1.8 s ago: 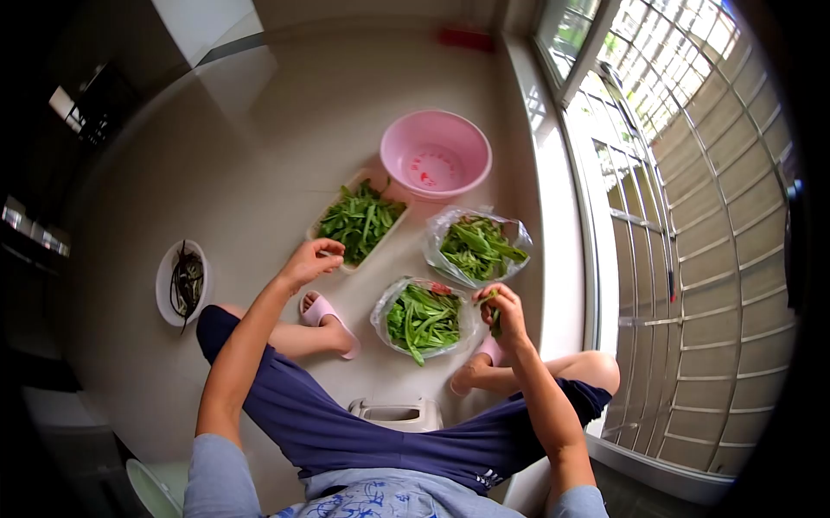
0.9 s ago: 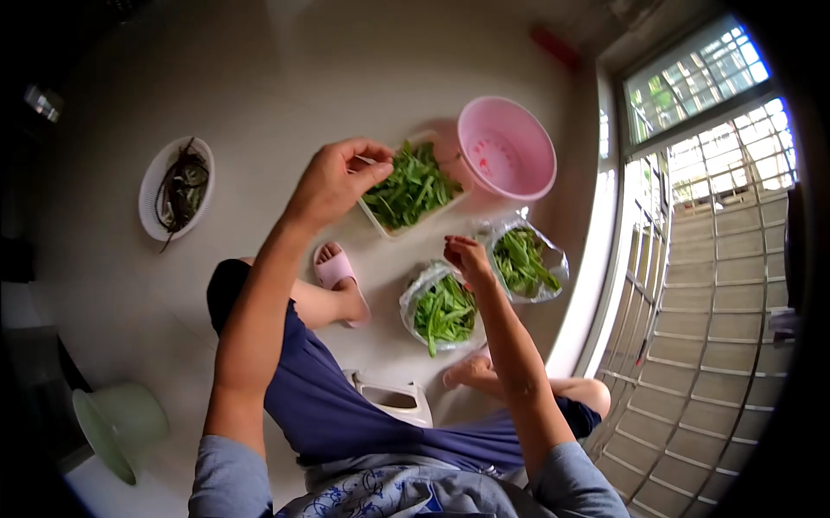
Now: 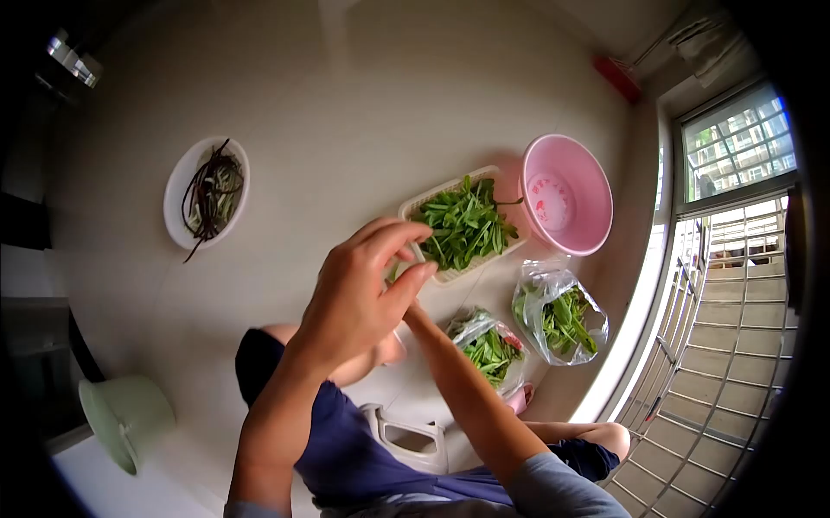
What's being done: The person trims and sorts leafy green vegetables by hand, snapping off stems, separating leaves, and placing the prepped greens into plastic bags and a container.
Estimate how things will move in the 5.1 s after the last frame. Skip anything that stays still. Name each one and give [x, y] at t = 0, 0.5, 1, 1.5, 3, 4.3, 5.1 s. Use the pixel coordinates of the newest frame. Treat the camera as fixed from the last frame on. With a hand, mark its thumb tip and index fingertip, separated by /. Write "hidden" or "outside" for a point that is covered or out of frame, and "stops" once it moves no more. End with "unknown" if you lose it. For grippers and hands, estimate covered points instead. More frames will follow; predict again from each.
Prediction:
rectangular white basket of greens: [463, 225] [463, 225] [464, 224] [427, 231] [442, 251] stops
leafy green sprig: hidden hidden hidden hidden hidden [553, 446] [537, 454]
left hand: [429, 266]/[424, 236] [443, 253]/[447, 220] [453, 261]/[453, 226] [456, 260]/[461, 228] [542, 306]/[547, 277] [568, 425]/[566, 423] [560, 430]/[556, 430]
right hand: [385, 297]/[384, 278] [412, 290]/[422, 270] [456, 273]/[463, 271] [409, 292]/[414, 286] [515, 355]/[514, 353] [579, 435]/[563, 430] [558, 441]/[554, 442]

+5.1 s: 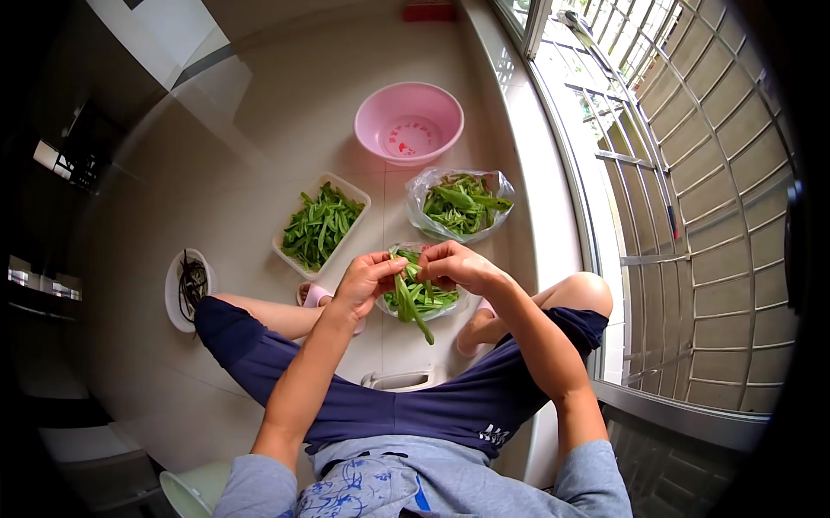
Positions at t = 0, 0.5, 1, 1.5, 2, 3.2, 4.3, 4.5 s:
leafy green sprig: [409, 298] [413, 296] [408, 292] [398, 294] [402, 291] [400, 296] [417, 280] [416, 278]
left hand: [402, 261]/[403, 264] [394, 255]/[396, 257] [389, 249]/[405, 249] [393, 262]/[396, 249] [397, 266]/[401, 255] [392, 257]/[390, 255] [384, 255]/[382, 253] [379, 251]/[377, 249]
right hand: [422, 275]/[423, 280] [429, 260]/[423, 262] [416, 283]/[416, 286] [417, 269]/[419, 272] [419, 276]/[418, 277] [425, 260]/[421, 262] [438, 243]/[438, 250] [426, 256]/[427, 264]

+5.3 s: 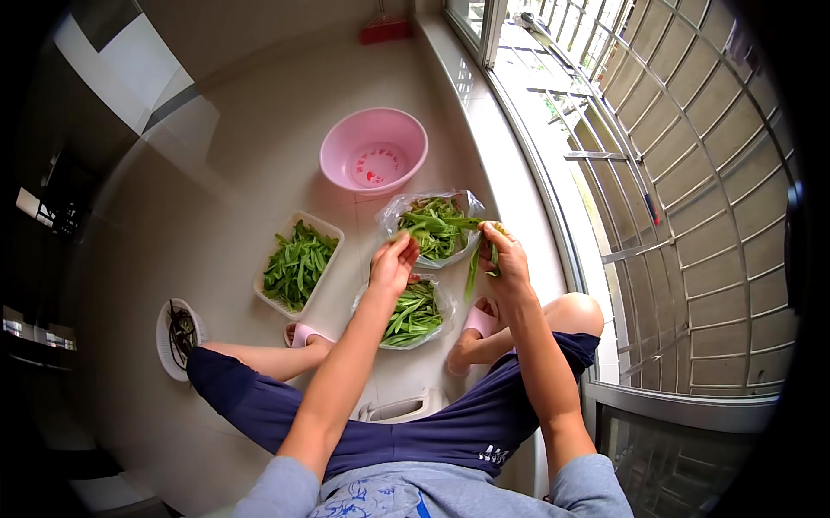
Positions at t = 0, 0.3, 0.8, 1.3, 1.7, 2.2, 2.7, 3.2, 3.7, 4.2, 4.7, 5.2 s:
leafy green sprig: [482, 250] [460, 258] [412, 290] [394, 301] [413, 299] [334, 285] hidden hidden hidden hidden hidden hidden
leafy green sprig: hidden hidden hidden hidden hidden hidden hidden hidden hidden [364, 270] [356, 257] [358, 247]
left hand: [404, 237]/[404, 234] [423, 261]/[423, 258] [391, 306]/[394, 298] [383, 313]/[395, 307] [331, 300]/[340, 295] [195, 264]/[201, 258] [189, 269]/[194, 263] [226, 261]/[229, 255] [251, 255]/[255, 249] [340, 307]/[346, 296] [340, 283]/[346, 285] [335, 273]/[340, 271]
right hand: [487, 225]/[483, 228] [467, 235]/[466, 237] [430, 264]/[427, 269] [410, 283]/[397, 281] [413, 279]/[410, 283] [327, 272]/[327, 272] [337, 248]/[335, 247] [417, 323]/[409, 321] [418, 313]/[418, 314] [382, 283]/[373, 288] [369, 276]/[358, 272] [371, 284]/[363, 271]

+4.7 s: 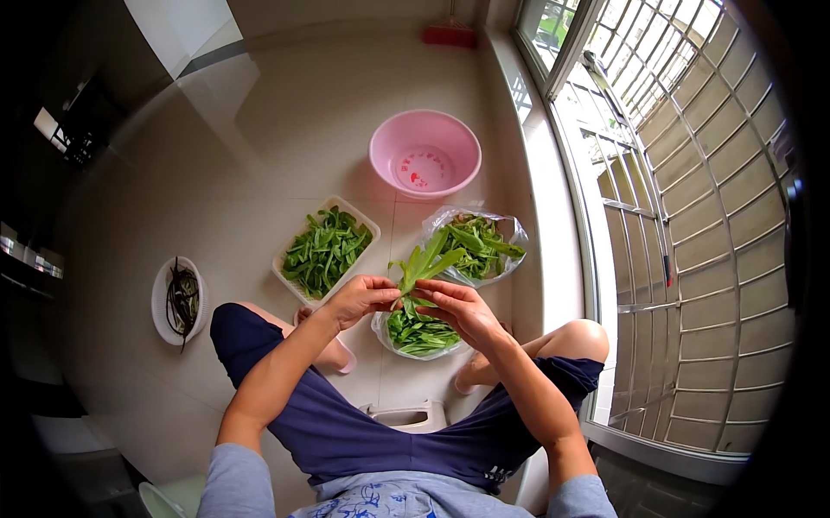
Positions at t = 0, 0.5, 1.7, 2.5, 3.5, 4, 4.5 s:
leafy green sprig: [420, 268] [420, 256] [406, 303] [419, 332] [420, 326] [416, 330] [430, 316]
left hand: [397, 291]/[400, 293] [391, 278]/[394, 277] [398, 288]/[405, 288] [407, 302]/[408, 307] [404, 296]/[406, 296] [408, 299]/[409, 298] [401, 285]/[404, 287]
right hand: [435, 292]/[420, 283] [432, 299]/[425, 284] [425, 306]/[421, 296] [428, 310]/[424, 298] [426, 309]/[428, 317] [412, 315]/[412, 322] [439, 279]/[436, 288]

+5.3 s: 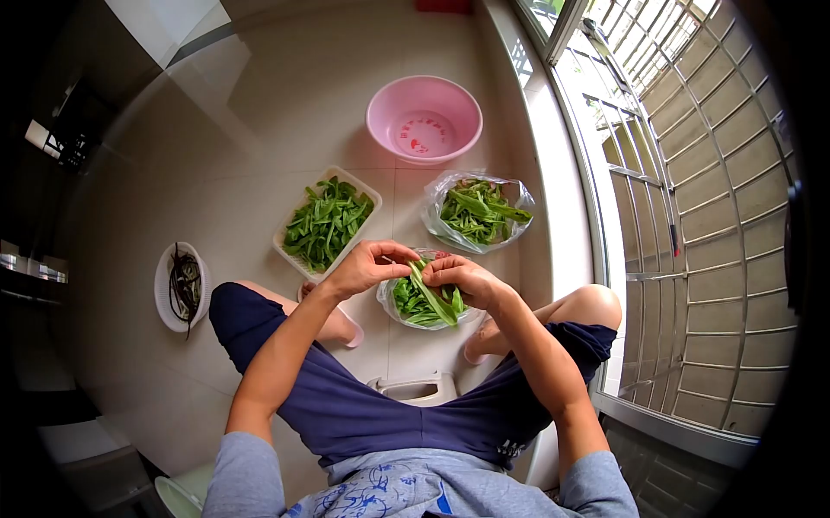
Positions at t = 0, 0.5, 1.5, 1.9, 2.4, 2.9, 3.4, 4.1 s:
leafy green sprig: [433, 293] [427, 288] [435, 289] [442, 300] [528, 243] [506, 242] [355, 215] hidden
left hand: [409, 270]/[416, 260] [408, 271]/[407, 271] [397, 257]/[402, 254] [403, 269]/[407, 265] [448, 228]/[454, 225] [355, 167]/[343, 148] [203, 182]/[207, 169] [229, 177]/[228, 163]
right hand: [427, 277]/[425, 283] [423, 270]/[417, 288] [426, 273]/[415, 283] [424, 287]/[418, 296] [542, 216]/[532, 214] [519, 225]/[510, 223] [344, 203]/[344, 206] [440, 270]/[435, 272]

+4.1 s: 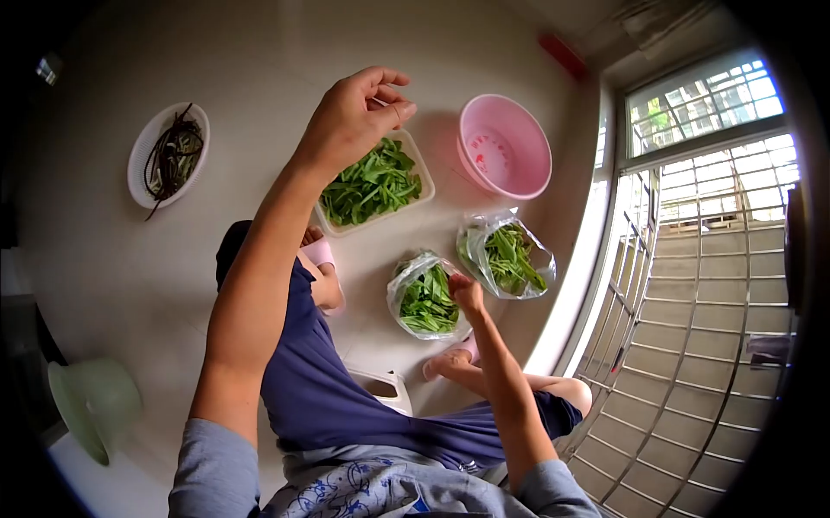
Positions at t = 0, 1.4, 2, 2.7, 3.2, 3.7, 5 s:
leafy green sprig: hidden [479, 322] [522, 356] [492, 371] [492, 348] [486, 340] [494, 352]
left hand: [411, 107]/[408, 86] [461, 291]/[465, 275] [508, 306]/[519, 305] [502, 328]/[500, 330] [480, 299]/[477, 305] [468, 300]/[462, 310] [490, 320]/[487, 322]
right hand: [451, 287]/[444, 286] [505, 335]/[494, 326] [581, 351]/[568, 345] [538, 345]/[526, 343] [557, 351]/[539, 347] [545, 343]/[536, 339] [538, 322]/[531, 320]

